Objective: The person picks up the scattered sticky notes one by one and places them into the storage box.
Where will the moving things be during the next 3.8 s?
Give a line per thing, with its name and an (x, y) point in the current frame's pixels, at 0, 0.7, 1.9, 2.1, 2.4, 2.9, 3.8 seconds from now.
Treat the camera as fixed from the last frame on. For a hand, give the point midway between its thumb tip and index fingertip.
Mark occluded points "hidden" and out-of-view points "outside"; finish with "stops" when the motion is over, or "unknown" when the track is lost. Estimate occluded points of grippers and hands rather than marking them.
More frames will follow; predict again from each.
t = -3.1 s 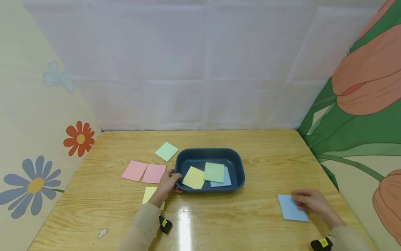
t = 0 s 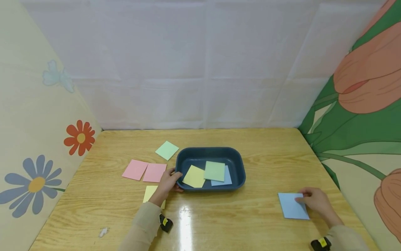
blue sticky note pad: (293, 206) (293, 204) (289, 200) (288, 198) (286, 195) (281, 188) (272, 179)
right hand: (302, 199) (300, 195) (300, 192) (299, 191) (297, 187) (293, 179) (284, 171)

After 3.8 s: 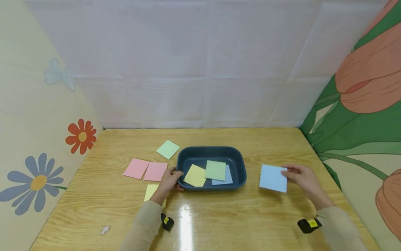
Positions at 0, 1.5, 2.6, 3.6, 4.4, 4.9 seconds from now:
blue sticky note pad: (273, 178) (252, 169) (232, 164) (216, 163) (206, 166) (205, 166)
right hand: (285, 170) (265, 162) (245, 155) (225, 154) (213, 157) (213, 156)

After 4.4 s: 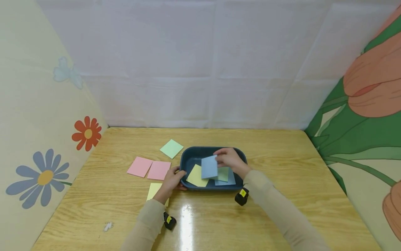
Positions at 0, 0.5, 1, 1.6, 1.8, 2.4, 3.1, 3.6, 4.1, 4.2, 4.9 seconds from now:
left hand: (186, 171) (187, 171) (187, 171) (187, 172) (186, 171) (185, 169) (175, 173) (172, 173) (173, 173) (172, 173) (169, 173)
right hand: (217, 157) (216, 157) (219, 157) (224, 159) (226, 160) (237, 164) (248, 168) (253, 168) (248, 165) stops

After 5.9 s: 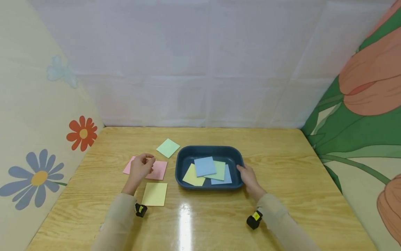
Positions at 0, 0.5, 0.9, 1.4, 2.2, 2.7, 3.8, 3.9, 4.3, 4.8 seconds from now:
left hand: (154, 159) (154, 155) (155, 153) (156, 149) (160, 150) (160, 151) (161, 146) (160, 145) (159, 143) (158, 143)

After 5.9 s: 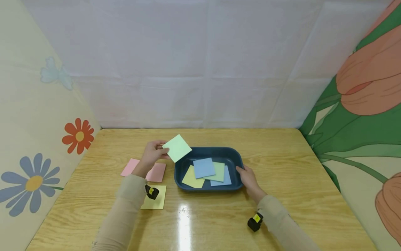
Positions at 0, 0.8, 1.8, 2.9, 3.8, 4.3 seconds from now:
green sticky note pad: (177, 149) (191, 160) (198, 176) stops
left hand: (169, 147) (185, 156) (195, 167) (192, 163) (176, 159) (164, 155)

